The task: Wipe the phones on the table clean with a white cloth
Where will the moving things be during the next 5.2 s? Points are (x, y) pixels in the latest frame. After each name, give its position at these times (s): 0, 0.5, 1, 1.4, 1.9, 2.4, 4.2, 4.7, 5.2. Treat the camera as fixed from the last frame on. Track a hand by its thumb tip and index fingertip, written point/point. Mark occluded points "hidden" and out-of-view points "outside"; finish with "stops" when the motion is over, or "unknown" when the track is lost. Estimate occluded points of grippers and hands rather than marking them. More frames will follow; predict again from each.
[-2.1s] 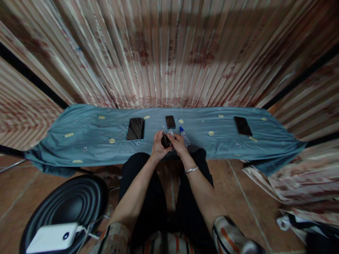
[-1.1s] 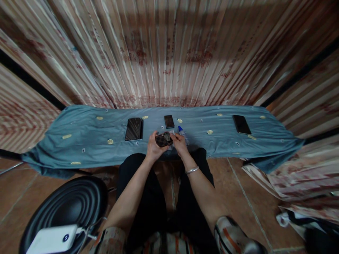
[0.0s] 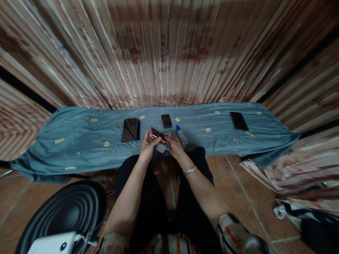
black phone with copper edges: (158, 136) (150, 135) (156, 140) (157, 140) (155, 140) (159, 144) (154, 139) stops
small white cloth: (162, 146) (163, 144) (166, 142) (166, 135) (155, 139) (158, 138) (155, 145) stops
left hand: (161, 138)/(154, 128) (141, 130)/(149, 132) (148, 132)/(154, 132) (148, 135)/(156, 134) (151, 134)/(156, 134) (154, 136)/(158, 133) (147, 135)/(154, 134) (146, 135)/(153, 135) unknown
right hand: (163, 135)/(163, 138) (162, 136)/(162, 138) (162, 135)/(163, 138) (165, 132)/(162, 132) (156, 140)/(153, 133) (161, 141)/(155, 135) (157, 147)/(153, 144) stops

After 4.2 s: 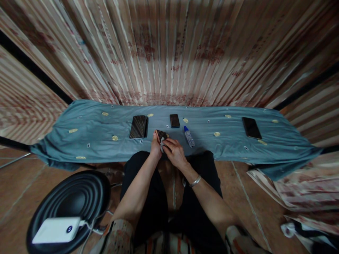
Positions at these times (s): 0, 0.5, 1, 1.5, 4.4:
small white cloth: (162, 143) (162, 143) (161, 143) (161, 143) (166, 137)
right hand: (164, 146)/(160, 142) (163, 145)/(159, 141) (162, 145)/(158, 140) (163, 144)/(159, 139) (166, 140)/(163, 133)

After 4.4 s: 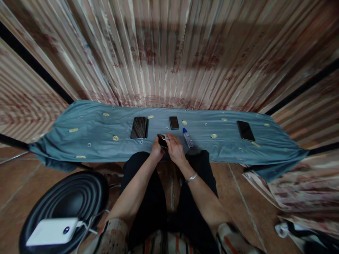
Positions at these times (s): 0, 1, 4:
black phone with copper edges: (163, 142) (173, 144) (162, 138)
small white cloth: (166, 138) (181, 129) (162, 136)
left hand: (158, 137)/(164, 136) (171, 140)/(174, 138) (158, 136)/(161, 134)
right hand: (166, 140)/(164, 134) (181, 127)/(178, 126) (161, 141)/(158, 135)

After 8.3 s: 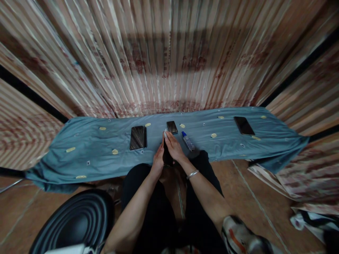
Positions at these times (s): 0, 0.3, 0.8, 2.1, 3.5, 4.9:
black phone with copper edges: (167, 150) (165, 148) (163, 146) (164, 144) (167, 151) (161, 145)
small white cloth: (166, 133) (168, 135) (166, 139) (162, 139) (166, 134) (164, 143)
left hand: (163, 147)/(166, 141) (161, 145)/(164, 140) (157, 145)/(160, 139) (161, 145)/(163, 140) (164, 147)/(167, 141) (156, 144)/(159, 138)
right hand: (165, 138)/(164, 131) (166, 138)/(165, 132) (164, 142)/(163, 137) (163, 147)/(159, 139) (165, 140)/(164, 132) (164, 146)/(161, 142)

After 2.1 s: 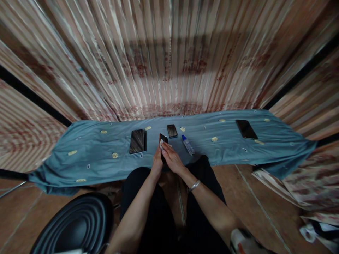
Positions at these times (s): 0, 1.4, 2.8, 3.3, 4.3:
black phone with copper edges: (164, 148) (166, 155) (160, 149) (163, 150) (165, 155)
small white cloth: (162, 143) (166, 138) (163, 146) (161, 143) (164, 139)
right hand: (162, 151)/(159, 143) (164, 144)/(164, 136) (163, 150)/(161, 145) (161, 150)/(159, 142) (167, 147)/(161, 138)

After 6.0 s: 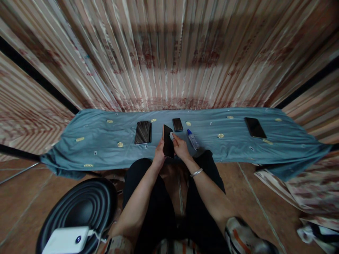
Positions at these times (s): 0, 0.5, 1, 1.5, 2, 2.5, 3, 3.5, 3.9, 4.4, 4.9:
black phone with copper edges: (168, 141) (167, 140) (164, 139) (163, 140) (164, 140) (161, 139) (160, 138) (166, 138) (167, 138) (169, 139) (170, 140)
small white cloth: (172, 135) (171, 138) (169, 141) (168, 145) (169, 144) (167, 146) (161, 149) (165, 138) (166, 139) (167, 132) (170, 129)
left hand: (165, 140)/(167, 137) (164, 139)/(166, 136) (159, 138)/(162, 133) (158, 138)/(163, 137) (157, 138)/(163, 138) (154, 136)/(161, 134) (152, 136)/(163, 136) (161, 136)/(167, 136) unknown
right hand: (173, 140)/(170, 133) (172, 142)/(168, 136) (170, 145)/(166, 139) (173, 151)/(165, 143) (174, 149)/(165, 143) (170, 151)/(164, 146) (164, 152)/(157, 148) (168, 144)/(162, 136) (169, 146)/(162, 138) (170, 140)/(164, 133) (172, 138)/(167, 129)

